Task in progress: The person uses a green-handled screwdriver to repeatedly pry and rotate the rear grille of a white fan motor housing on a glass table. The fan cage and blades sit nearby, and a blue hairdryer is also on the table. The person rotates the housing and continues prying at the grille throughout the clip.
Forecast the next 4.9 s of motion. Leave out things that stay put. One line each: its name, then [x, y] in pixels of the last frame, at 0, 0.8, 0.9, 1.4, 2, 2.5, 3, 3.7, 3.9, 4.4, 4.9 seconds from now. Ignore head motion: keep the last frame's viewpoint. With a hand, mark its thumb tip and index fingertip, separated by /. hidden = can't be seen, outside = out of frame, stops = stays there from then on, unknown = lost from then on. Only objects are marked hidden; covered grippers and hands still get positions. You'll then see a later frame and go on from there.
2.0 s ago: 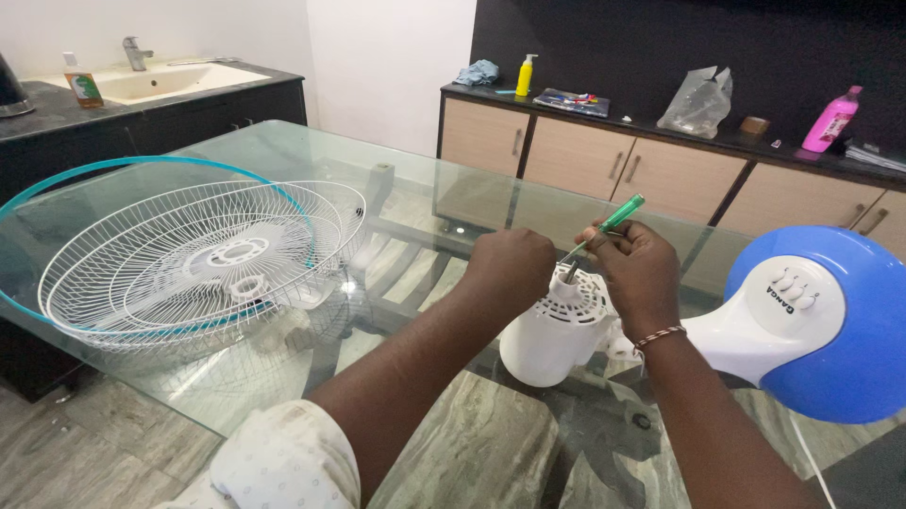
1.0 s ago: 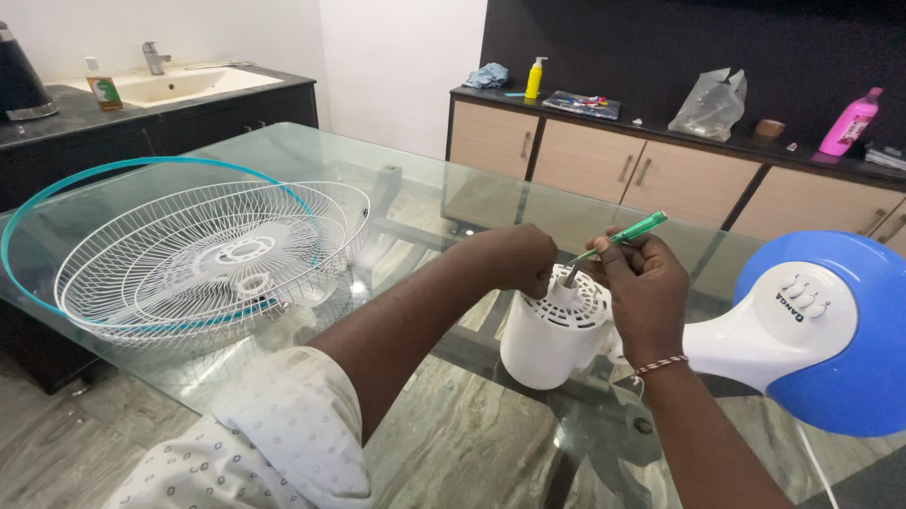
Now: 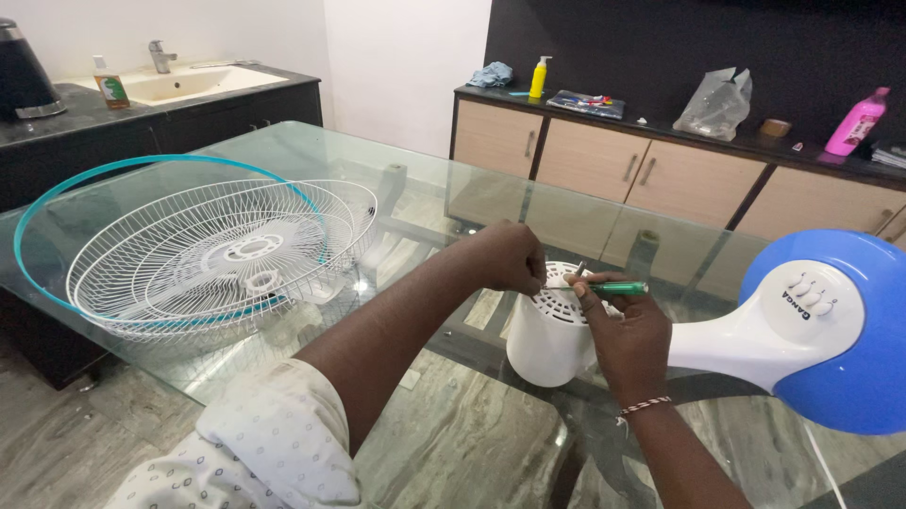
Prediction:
green-handled screwdriver: [597, 287] [599, 286] [598, 287] [595, 287] [591, 288] [594, 290] [596, 297] [597, 295] [598, 294] [601, 299] [628, 295]
left hand: [533, 291]/[535, 282] [533, 289]/[536, 278] [533, 285]/[531, 273] [531, 279]/[533, 279] [526, 281]/[530, 279] [533, 279]/[535, 278] [534, 293]/[528, 278] [543, 308]/[536, 283] stops
right hand: [577, 291]/[586, 282] [579, 284]/[588, 281] [576, 284]/[587, 279] [574, 283]/[583, 281] [570, 284]/[578, 282] [572, 283]/[583, 281] [575, 291]/[588, 291] [573, 292]/[591, 286] [575, 291]/[595, 287] [579, 294]/[598, 290] [608, 288]/[627, 283]

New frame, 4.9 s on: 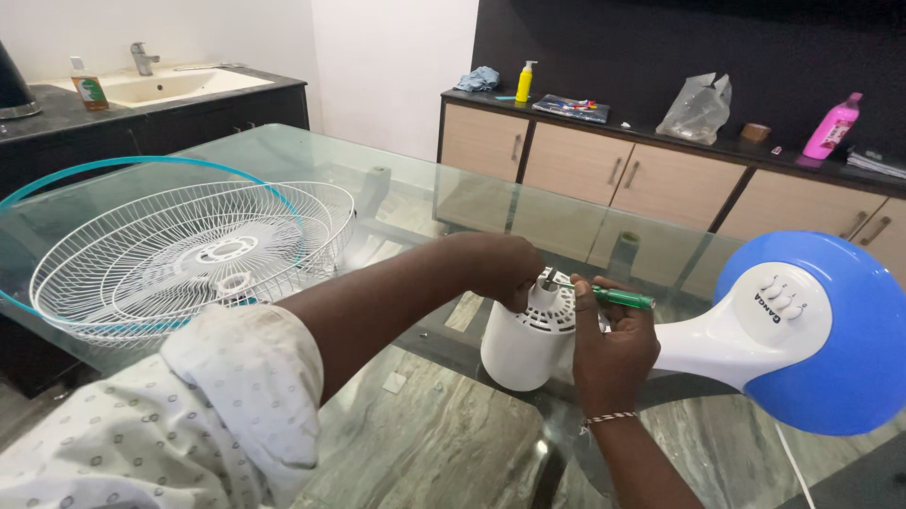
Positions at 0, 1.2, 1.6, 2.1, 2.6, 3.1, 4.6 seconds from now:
green-handled screwdriver: [600, 293] [579, 300] [581, 301] [582, 300] [576, 303] [563, 318] [567, 327]
left hand: [515, 303]/[509, 293] [512, 294]/[501, 286] [520, 304]/[519, 281] [508, 292]/[488, 283] [512, 302]/[499, 286] [508, 293]/[497, 291] [512, 303]/[492, 291]
right hand: [580, 286]/[599, 280] [560, 302]/[575, 290] [562, 301]/[577, 291] [561, 301]/[578, 291] [558, 303]/[572, 291] [543, 312]/[558, 305] [550, 318]/[567, 315]

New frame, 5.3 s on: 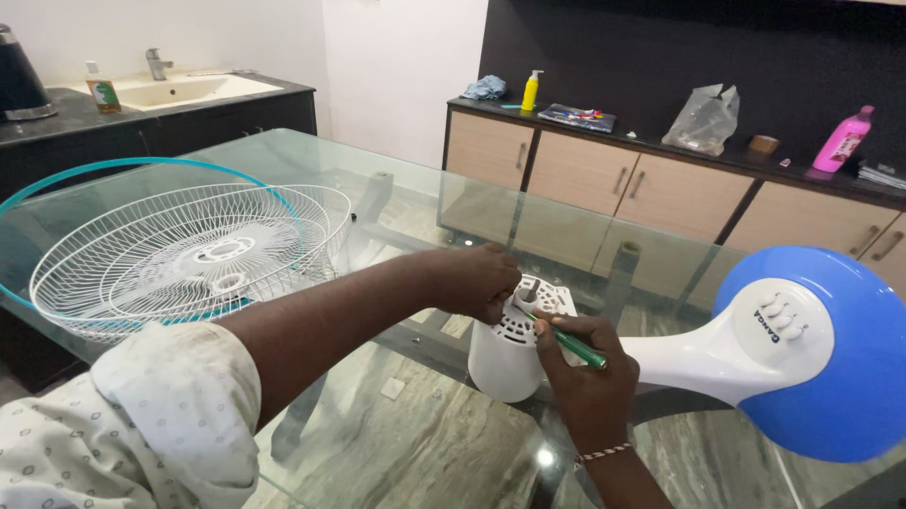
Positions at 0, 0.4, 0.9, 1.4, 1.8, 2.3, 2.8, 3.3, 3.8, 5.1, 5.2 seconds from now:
green-handled screwdriver: [561, 336] [548, 335] [543, 343] [538, 346] [537, 346] [536, 344] [473, 342] [486, 333] [548, 344] [624, 393] [623, 392]
white fan body with motor housing and blue base: [691, 361] [685, 361] [682, 357] [682, 357] [683, 360] [682, 364] [652, 368] [652, 368] [652, 368] [675, 363] [676, 362]
left hand: [494, 309]/[489, 297] [490, 309]/[480, 305] [504, 294]/[497, 301] [500, 296]/[492, 298] [505, 296]/[495, 298] [504, 288]/[498, 296] [449, 290]/[438, 297] [424, 333]/[410, 337] [422, 341]/[414, 341] [551, 300]/[552, 283] [551, 300]/[552, 290]
right hand: [539, 331]/[556, 323] [528, 331]/[536, 320] [520, 336]/[526, 312] [516, 338]/[521, 312] [512, 335]/[517, 312] [513, 335]/[518, 310] [449, 339]/[451, 312] [464, 330]/[465, 303] [520, 338]/[530, 312] [634, 374]/[607, 381] [634, 374]/[605, 381]

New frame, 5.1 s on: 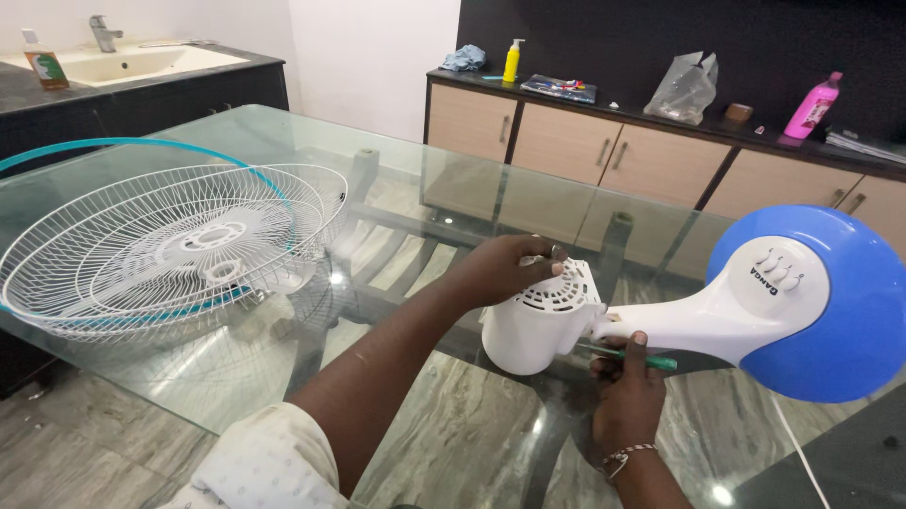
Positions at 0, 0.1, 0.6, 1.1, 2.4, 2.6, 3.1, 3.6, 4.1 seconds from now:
green-handled screwdriver: [631, 356] [631, 355] [651, 322] [596, 248] [569, 261] [592, 256] [566, 282] [558, 261] [553, 259]
white fan body with motor housing and blue base: [697, 324] [696, 322] [685, 311] [693, 322] [676, 318] [675, 320] [674, 322] [671, 321] [667, 322]
left hand: [564, 269]/[560, 252] [563, 268]/[560, 259] [541, 250]/[546, 259] [541, 329]/[510, 255] [544, 360]/[512, 273] [546, 357]/[513, 271] stops
right hand: [642, 337]/[613, 346] [642, 337]/[611, 345] [651, 302]/[630, 303] [574, 244]/[564, 235] [554, 292]/[550, 240] [571, 265]/[561, 255] [540, 295]/[543, 282] [534, 279]/[532, 270] [540, 273]/[537, 264]

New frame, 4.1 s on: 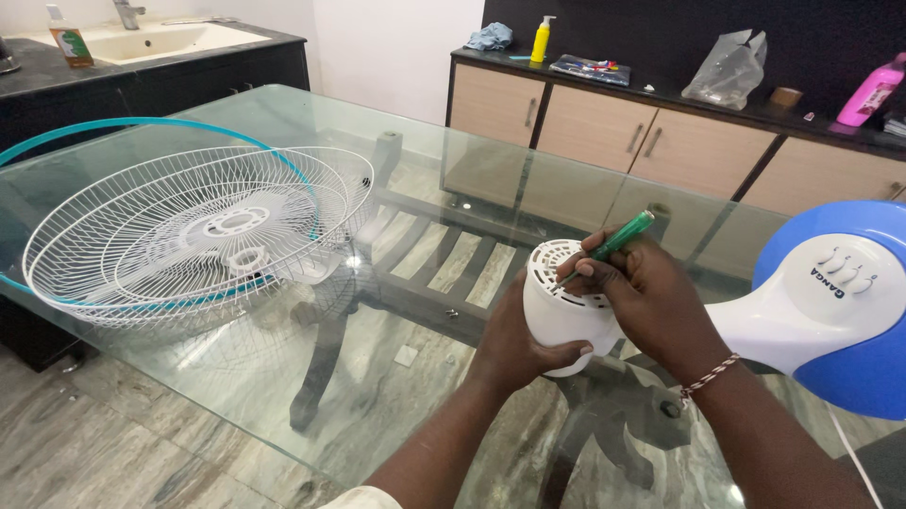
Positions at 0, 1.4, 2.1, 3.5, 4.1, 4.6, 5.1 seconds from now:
green-handled screwdriver: [604, 249] [599, 242] [697, 244] [650, 278] [670, 287] [600, 317] [588, 255]
white fan body with motor housing and blue base: [742, 324] [757, 324] [748, 316] [772, 323] [763, 340] [733, 333] [727, 328]
left hand: [587, 349]/[555, 263] [592, 353]/[562, 266] [608, 328]/[550, 241] [616, 292]/[614, 260] [567, 270]/[571, 252] [553, 254]/[563, 232] [565, 251]/[565, 238]
right hand: [589, 263]/[585, 253] [579, 256]/[577, 259] [683, 239]/[682, 238] [608, 304]/[619, 246] [652, 271]/[624, 265] [581, 317]/[583, 285] [538, 294]/[582, 260]

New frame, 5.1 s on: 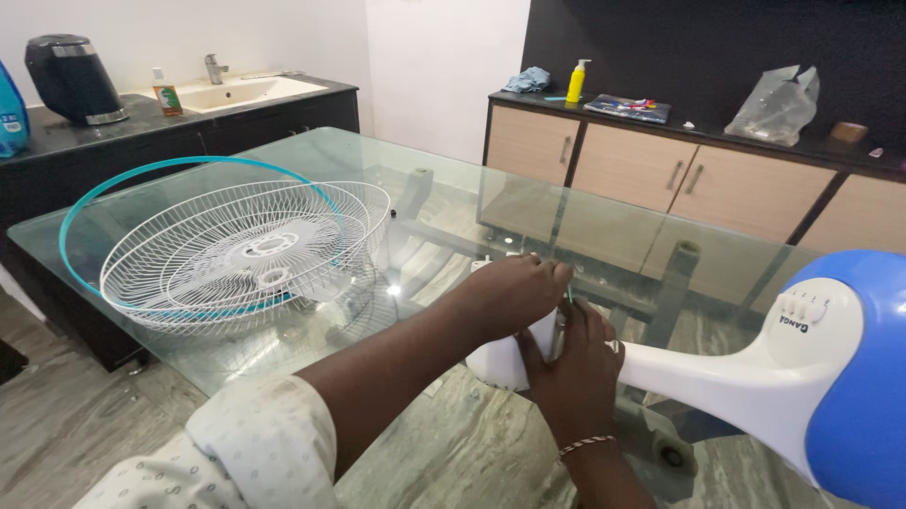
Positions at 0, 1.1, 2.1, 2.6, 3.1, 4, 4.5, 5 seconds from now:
green-handled screwdriver: [571, 300] [587, 306] [591, 312] [599, 321] [580, 320] [567, 332] [555, 327] [555, 290]
white fan body with motor housing and blue base: [708, 382] [711, 382] [705, 370] [709, 364] [673, 346] [654, 341] [654, 342] [664, 325]
left hand: [548, 294]/[548, 281] [544, 291]/[546, 284] [502, 277]/[512, 266] [507, 286]/[521, 269] [486, 306]/[492, 291] [529, 342]/[463, 300] stops
right hand: [519, 335]/[565, 304] [554, 325]/[571, 338] [566, 329]/[579, 337] [571, 332]/[589, 341] [560, 332]/[569, 334] [551, 329]/[553, 313] [542, 324]/[541, 307] [555, 298]/[557, 290]

